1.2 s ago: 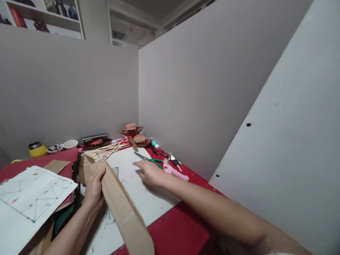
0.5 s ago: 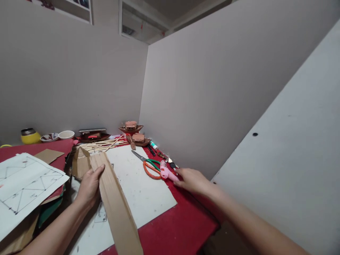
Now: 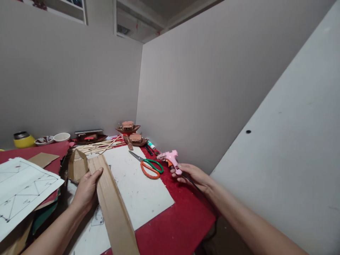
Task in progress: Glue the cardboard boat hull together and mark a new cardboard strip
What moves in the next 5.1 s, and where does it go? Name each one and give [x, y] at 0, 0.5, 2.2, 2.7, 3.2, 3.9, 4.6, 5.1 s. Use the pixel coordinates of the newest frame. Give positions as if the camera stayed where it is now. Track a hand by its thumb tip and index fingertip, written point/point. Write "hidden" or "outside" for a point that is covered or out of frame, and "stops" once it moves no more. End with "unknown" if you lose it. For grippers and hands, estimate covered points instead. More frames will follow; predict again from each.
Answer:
long brown cardboard strip: [113, 205] [114, 203] [99, 197] [103, 197] [104, 198] [104, 200] [106, 201] [108, 201]
pink hot glue gun: [172, 159] [167, 163] [167, 170] stops
scissors with orange and green handles: [147, 164] [147, 164] [126, 189] [129, 190] [131, 190] [129, 188] stops
left hand: [105, 171]/[106, 167] [107, 170]/[108, 167] [99, 167]/[100, 164] [102, 168]/[104, 165] [104, 169]/[106, 165] [101, 163]/[106, 161] [103, 164]/[108, 163] [108, 166]/[112, 168]
right hand: [175, 167]/[173, 171] [166, 169]/[163, 164] [128, 201]/[123, 203] [129, 201]/[127, 204] [127, 197]/[131, 206] [125, 195]/[130, 203] [125, 193]/[129, 204] [125, 190]/[130, 202]

